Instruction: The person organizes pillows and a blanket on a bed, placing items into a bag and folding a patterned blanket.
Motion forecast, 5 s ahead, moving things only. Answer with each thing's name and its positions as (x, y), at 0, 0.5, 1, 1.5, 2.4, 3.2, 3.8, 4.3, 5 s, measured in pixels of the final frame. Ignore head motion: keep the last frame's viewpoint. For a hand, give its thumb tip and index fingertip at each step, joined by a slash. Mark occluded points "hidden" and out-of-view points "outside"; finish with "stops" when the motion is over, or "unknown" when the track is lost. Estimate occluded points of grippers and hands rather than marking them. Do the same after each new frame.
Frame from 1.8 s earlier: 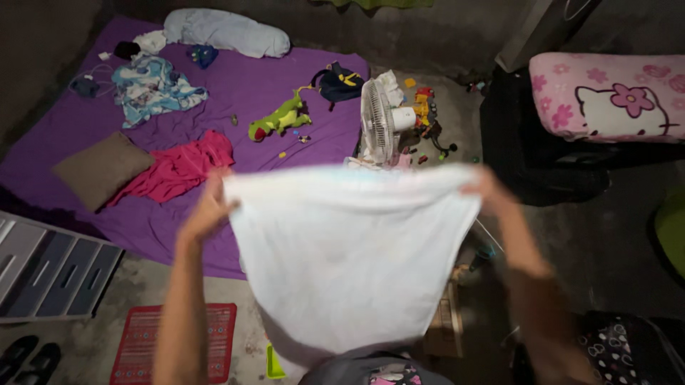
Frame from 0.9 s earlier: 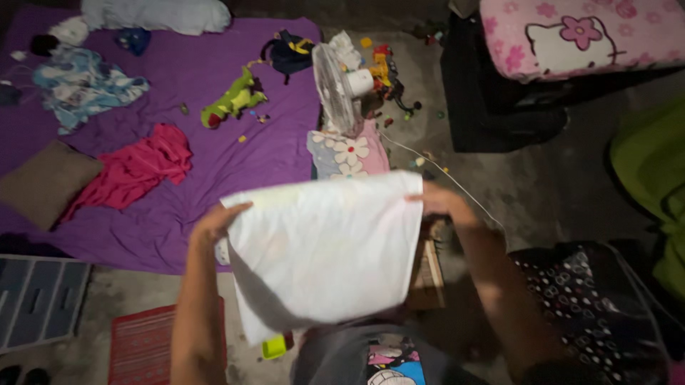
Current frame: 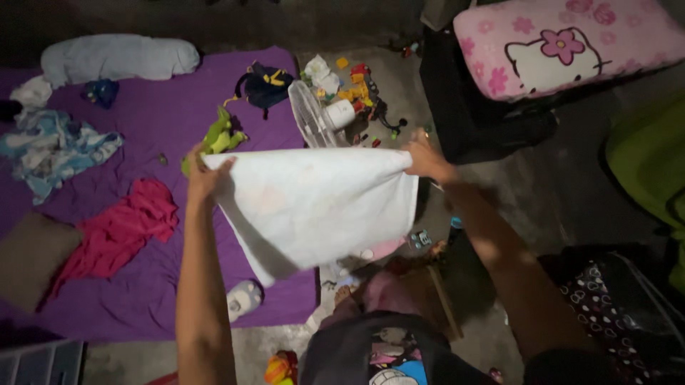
white folded cloth: (316, 203) (358, 126) (372, 37) (374, 39) outside outside stops
left hand: (234, 162)/(199, 148) (293, 118)/(285, 88) outside outside outside outside outside (394, 102)/(383, 93) (371, 201)/(361, 200)
right hand: (408, 169)/(404, 159) (447, 70)/(447, 63) outside outside outside outside outside (420, 45)/(407, 39) (357, 149)/(347, 157)

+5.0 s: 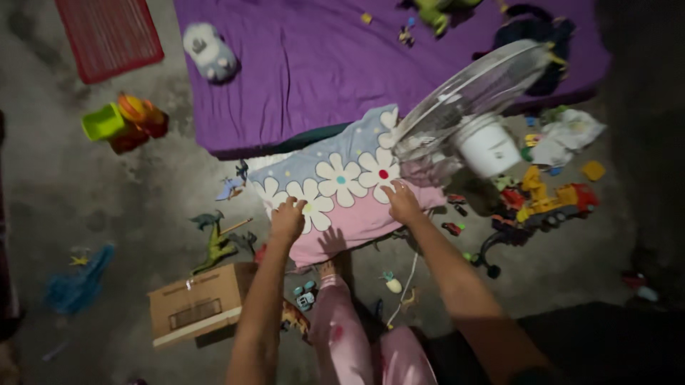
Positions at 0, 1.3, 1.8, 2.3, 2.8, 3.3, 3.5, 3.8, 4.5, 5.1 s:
pink and blue daisy pillow: (342, 190) (303, 210) (289, 232) hidden outside outside outside outside outside hidden
left hand: (300, 217)/(304, 203) (223, 222)/(217, 234) (150, 172)/(176, 152) outside/(612, 360) outside outside outside outside (312, 138)/(314, 96) outside
right hand: (394, 205)/(381, 187) (322, 188)/(326, 184) (373, 229)/(388, 210) unknown

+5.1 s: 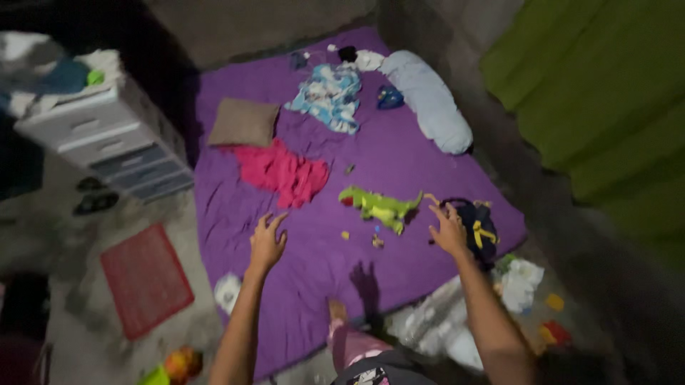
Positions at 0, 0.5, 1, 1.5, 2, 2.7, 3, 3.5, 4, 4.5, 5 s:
light blue bolster pillow: (428, 101) (428, 101) (428, 101) (428, 101) (428, 101) (428, 101) (425, 84) (399, 67) (371, 86) (325, 145) (270, 155)
left hand: (285, 233)/(284, 214) (284, 134)/(282, 115) (299, 68)/(299, 51) (366, 63)/(361, 52) (400, 70)/(397, 61) (393, 96)/(391, 91) (395, 97)/(393, 93) (382, 69)/(370, 85) (356, 96)/(347, 107) (318, 141)/(317, 151) (278, 154)/(279, 164)
right hand: (431, 230)/(431, 205) (399, 147)/(399, 128) (407, 95)/(407, 78) (455, 63)/(449, 48) (449, 66)/(445, 52) (432, 100)/(443, 90) (426, 91)/(431, 88) (396, 47)/(398, 48) (363, 67)/(363, 66) (325, 101)/(318, 100) (276, 107)/(273, 107)

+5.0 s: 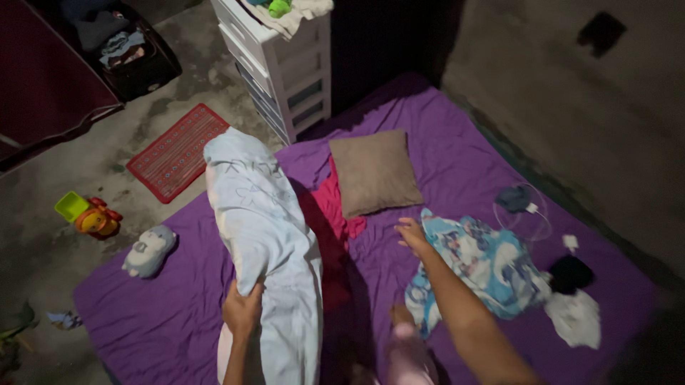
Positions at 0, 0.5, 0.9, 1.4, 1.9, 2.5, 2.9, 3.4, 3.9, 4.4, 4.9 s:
light blue bolster pillow: (270, 262) (280, 224) (271, 222) (243, 285) outside outside hidden hidden hidden hidden hidden
brown square cushion: (375, 172) (375, 172) (387, 170) (344, 189) (167, 209) outside outside hidden hidden hidden hidden
left hand: (262, 279)/(252, 284) (272, 256)/(262, 252) (259, 252)/(253, 247) (227, 307)/(217, 313) outside unknown
right hand: (392, 224)/(396, 216) (371, 200)/(378, 200) (378, 183)/(374, 187) (343, 185)/(348, 176) (165, 220)/(160, 222) outside outside outside outside unknown

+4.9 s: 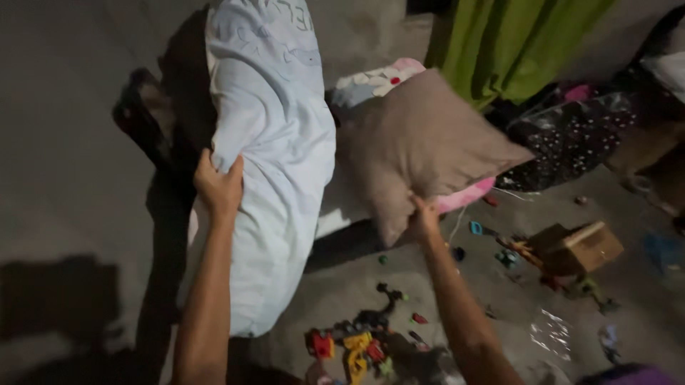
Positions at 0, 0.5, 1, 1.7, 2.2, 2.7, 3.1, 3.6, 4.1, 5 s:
light blue bolster pillow: (268, 166) (262, 135) (278, 146) (308, 184) (305, 190) (305, 181) (302, 164) (303, 180) (300, 151) (414, 72)
brown square cushion: (428, 150) (352, 117) (215, 120) stops
left hand: (239, 153)/(222, 149) (226, 122)/(211, 117) (242, 121)/(229, 114) (269, 170)/(265, 183) (269, 155)/(267, 164) (298, 190)/(296, 165) (290, 192)/(291, 166) (277, 170)/(266, 145) (246, 148)/(252, 150) (304, 132)/(304, 122)
right hand: (408, 194)/(415, 185) (321, 161)/(331, 153) (332, 150)/(310, 151) (315, 183)/(329, 171) (312, 163)/(320, 153) (310, 184)/(318, 165) (290, 198)/(316, 168) (286, 179)/(317, 168) (283, 111)/(307, 98) (400, 51)/(435, 46)

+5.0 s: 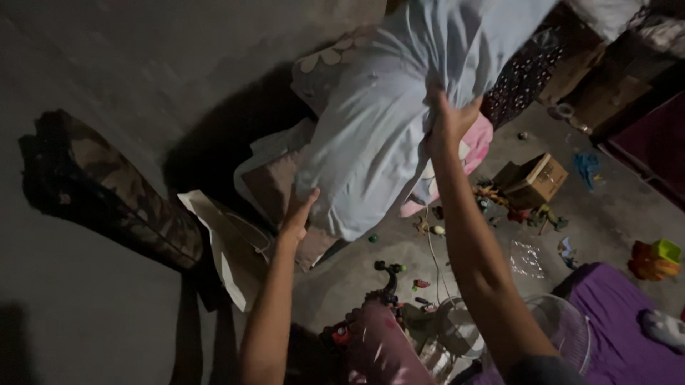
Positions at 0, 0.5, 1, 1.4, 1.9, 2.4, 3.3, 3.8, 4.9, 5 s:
light blue bolster pillow: (412, 96) (378, 120) (359, 147) (383, 142) (358, 183) (358, 183) hidden hidden hidden hidden
left hand: (318, 194)/(303, 178) (274, 190)/(258, 176) (247, 176)/(236, 166) (354, 153)/(350, 127) (397, 213)/(399, 180) outside outside unknown
right hand: (439, 90)/(470, 76) (394, 123)/(418, 119) (369, 156)/(388, 155) (395, 167)/(419, 173) (520, 346)/(545, 339) outside unknown

